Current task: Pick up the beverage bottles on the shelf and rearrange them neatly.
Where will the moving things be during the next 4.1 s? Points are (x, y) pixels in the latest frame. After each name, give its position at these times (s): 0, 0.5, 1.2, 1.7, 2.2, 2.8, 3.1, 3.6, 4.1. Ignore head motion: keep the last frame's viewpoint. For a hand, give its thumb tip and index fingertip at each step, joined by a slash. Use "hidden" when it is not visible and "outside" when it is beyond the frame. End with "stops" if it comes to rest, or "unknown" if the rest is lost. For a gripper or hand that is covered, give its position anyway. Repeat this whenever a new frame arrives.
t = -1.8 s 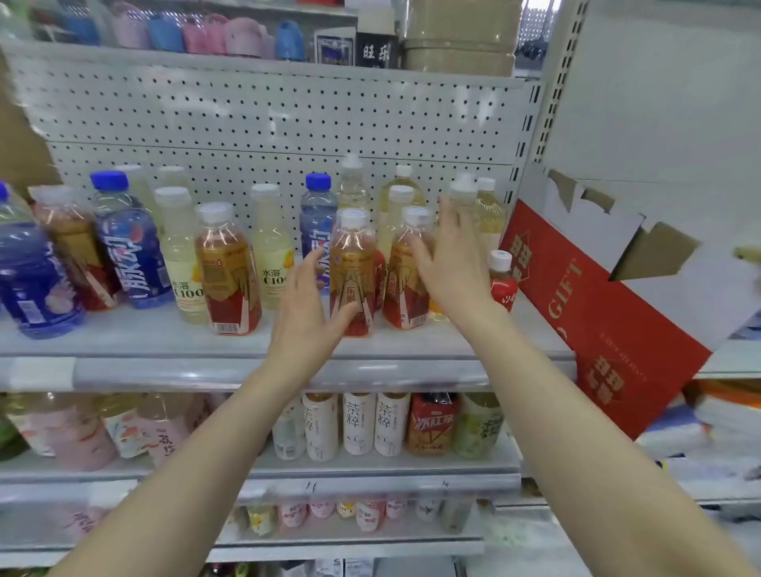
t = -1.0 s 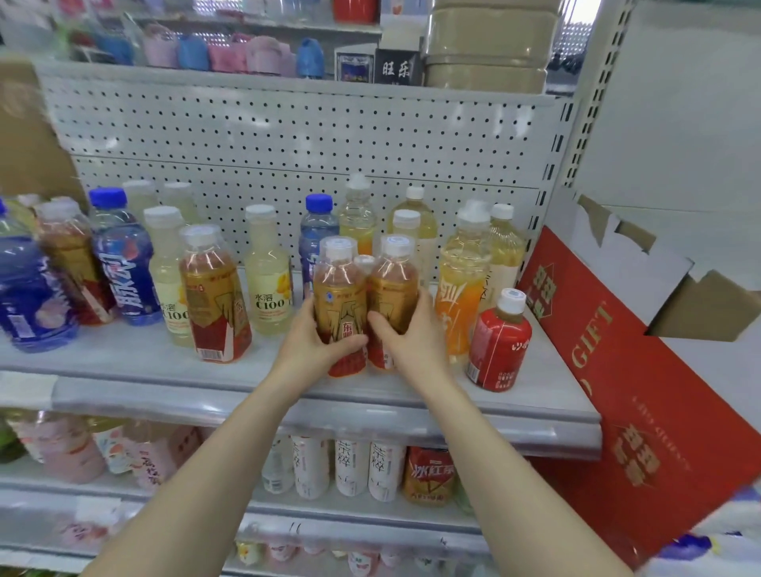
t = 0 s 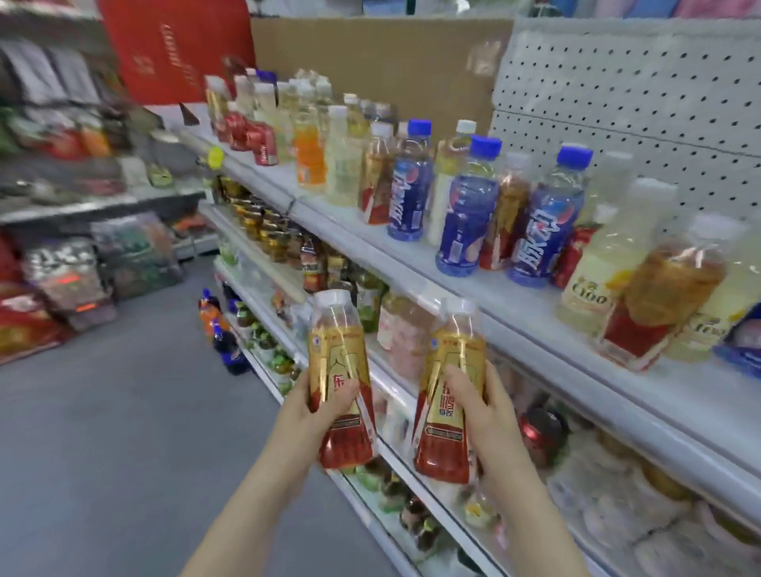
gold and red energy drink bottle: (340, 383) (230, 285) (227, 192) (202, 151) (209, 137) (206, 124) (208, 125) (288, 137) (331, 144)
gold and red energy drink bottle: (449, 393) (308, 290) (267, 190) (255, 128) (292, 133) (304, 127) stops
orange sports drink bottle: hidden hidden (319, 115) (319, 115) (319, 115) (322, 125) (290, 119) (247, 139) (269, 145)
left hand: (359, 388)/(346, 366) (226, 275)/(238, 274) (219, 176)/(236, 186) (189, 138)/(210, 145) (198, 125)/(213, 129) (192, 114)/(209, 114) (193, 116)/(212, 117) (275, 136)/(290, 128) (317, 143)/(322, 127)
right hand: (442, 371)/(449, 352) (291, 267)/(314, 261) (250, 170)/(277, 170) (239, 114)/(267, 108) (281, 128)/(299, 118) (312, 118)/(338, 110) (280, 105)/(306, 98) (244, 121)/(265, 112) (263, 126)/(291, 120)

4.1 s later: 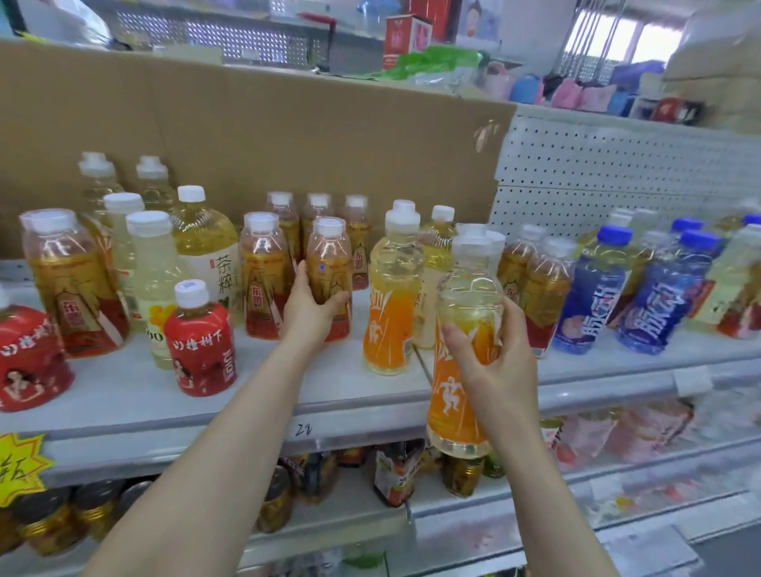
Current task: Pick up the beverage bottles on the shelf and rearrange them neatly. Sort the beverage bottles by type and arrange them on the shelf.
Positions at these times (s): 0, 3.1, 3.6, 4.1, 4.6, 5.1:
orange sports drink bottle: (465, 347) outside outside stops
orange sports drink bottle: (394, 289) hidden outside outside outside outside
small red hawthorn drink bottle: (21, 355) (21, 355) (14, 350) (62, 355) (54, 344) outside
right hand: (446, 321)/(486, 286) outside/(14, 192) outside/(11, 302) outside/(61, 297) outside/(37, 290) (39, 233)/(58, 216)

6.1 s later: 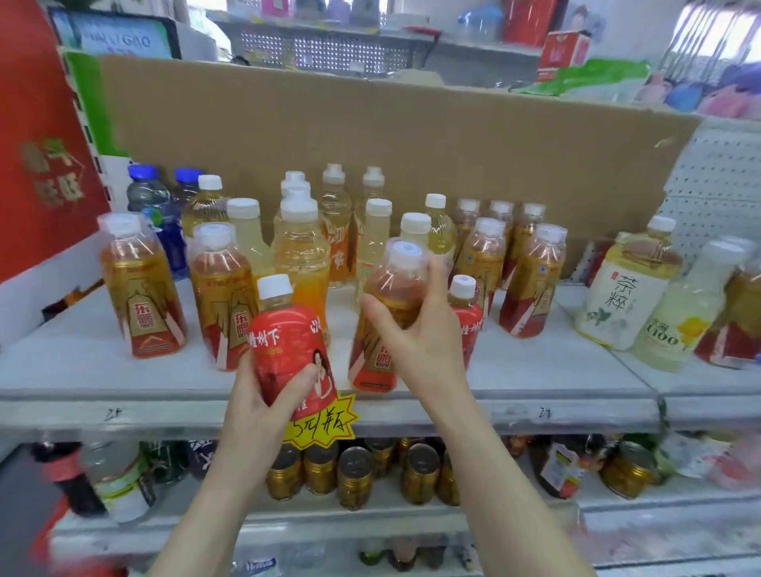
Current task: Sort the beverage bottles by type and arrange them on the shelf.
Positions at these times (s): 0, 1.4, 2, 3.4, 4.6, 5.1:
small red hawthorn drink bottle: (291, 351) (387, 349) (489, 394) outside outside outside
small red hawthorn drink bottle: (465, 319) (457, 327) (645, 395) outside outside outside
gold and red energy drink bottle: (388, 319) (512, 287) stops
gold and red energy drink bottle: (731, 321) (731, 321) (731, 321) (731, 321) (731, 321) outside
left hand: (318, 374)/(290, 334) (417, 361)/(384, 325) (517, 417)/(484, 380) outside outside/(733, 377) outside/(725, 370)
right hand: (361, 294)/(410, 244) (429, 340)/(472, 293) (600, 392)/(647, 366) outside (699, 371)/(721, 315) (758, 312)/outside

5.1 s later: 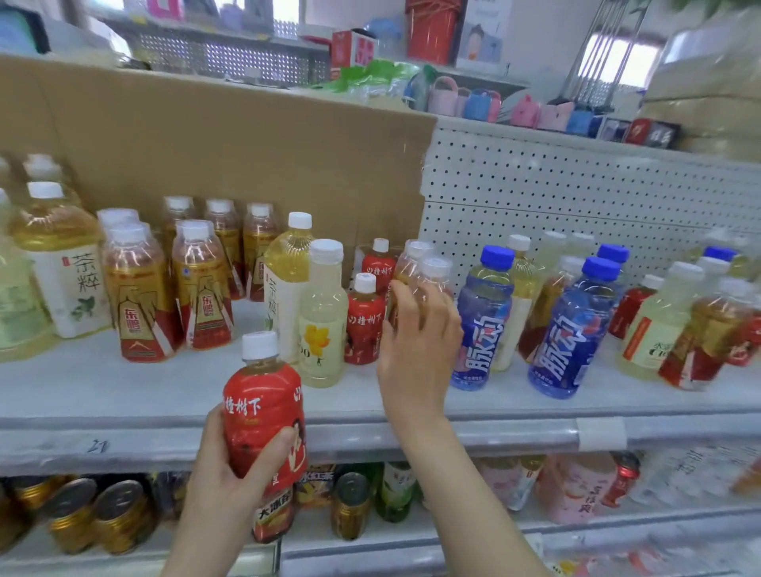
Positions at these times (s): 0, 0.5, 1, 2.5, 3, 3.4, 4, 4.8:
small red hawthorn drink bottle: (264, 413) (335, 381) (385, 340) (360, 323) stops
gold and red energy drink bottle: (433, 303) (450, 311) (516, 336) (292, 390) (300, 398) (233, 434) outside outside
gold and red energy drink bottle: (408, 271) (408, 271) (408, 271) (413, 287) (415, 326) (404, 326) (194, 312) (205, 277)
left hand: (291, 441)/(262, 394) (377, 404)/(320, 354) (419, 359)/(369, 324) (338, 430)/(281, 388) (335, 434)/(291, 399) (235, 441)/(224, 430) outside/(2, 355) (20, 350)/(10, 312)
right hand: (386, 324)/(405, 278) (428, 319)/(499, 268) (496, 337)/(571, 282) (391, 289)/(444, 260) (394, 326)/(442, 286) (392, 312)/(415, 274) (157, 309)/(207, 266) (185, 280)/(226, 227)

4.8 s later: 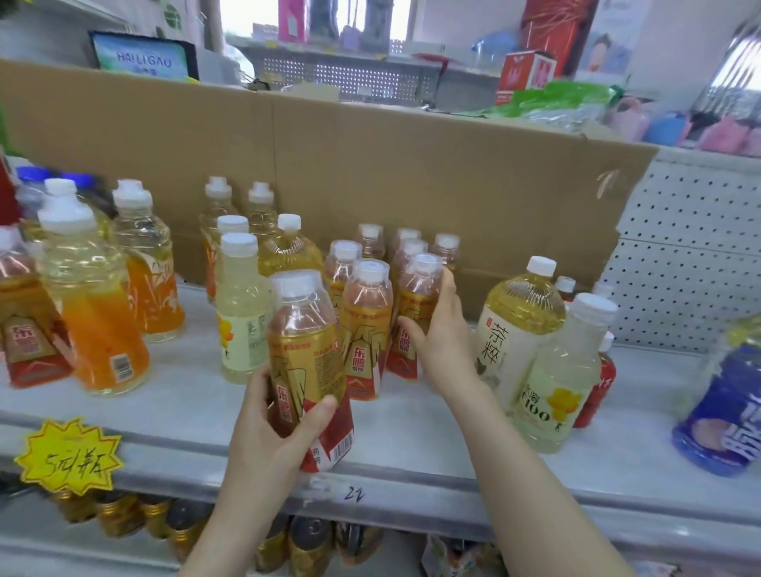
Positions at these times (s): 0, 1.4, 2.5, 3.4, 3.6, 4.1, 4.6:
gold and red energy drink bottle: (309, 371) (417, 349) (426, 331) (426, 331) (426, 331) (426, 331) hidden
gold and red energy drink bottle: (416, 315) (411, 294) (411, 294) (411, 294) (411, 294) hidden hidden
pale yellow C100 lemon drink bottle: (244, 309) (244, 309) (88, 337) (113, 378) (189, 420) outside outside
large tea bottle with white label: (290, 256) (290, 256) (266, 301) (259, 342) (353, 440) outside outside
left hand: (333, 402)/(298, 352) (361, 379)/(338, 318) (106, 340)/(108, 308) (93, 379)/(145, 340) (171, 429)/(225, 389) outside outside
right hand: (402, 318)/(445, 266) (411, 311)/(436, 272) (263, 219)/(283, 223) (235, 322)/(311, 309) (337, 415)/(392, 396) outside outside

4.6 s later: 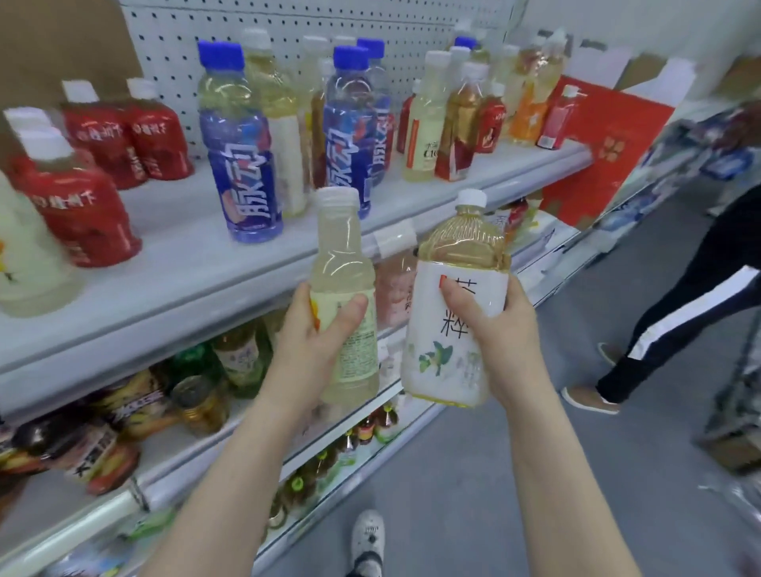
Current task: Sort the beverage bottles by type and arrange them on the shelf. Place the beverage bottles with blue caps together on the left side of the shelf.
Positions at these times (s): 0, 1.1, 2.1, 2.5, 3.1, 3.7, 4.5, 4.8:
pale yellow C100 lemon drink bottle: (342, 300) (532, 123) (522, 125) (526, 102) (481, 114) (449, 121) stops
large tea bottle with white label: (455, 303) (584, 92) (597, 64) stops
gold and red energy drink bottle: (461, 125) (461, 125) (461, 125) (462, 122) (455, 123) (461, 134) (458, 135) (455, 140)
left hand: (363, 300)/(349, 279) (557, 123)/(532, 111) (548, 136)/(517, 117) (489, 116)/(456, 91) (480, 114)/(454, 84) (489, 128)/(460, 97) (482, 128)/(458, 86) (489, 117)/(446, 108)
right hand: (442, 287)/(464, 273) (570, 94)/(585, 77) (549, 80)/(526, 80) (534, 56)/(526, 52) (489, 80)/(481, 59) (469, 96)/(457, 91) (482, 91)/(478, 82) (478, 112)/(473, 106)

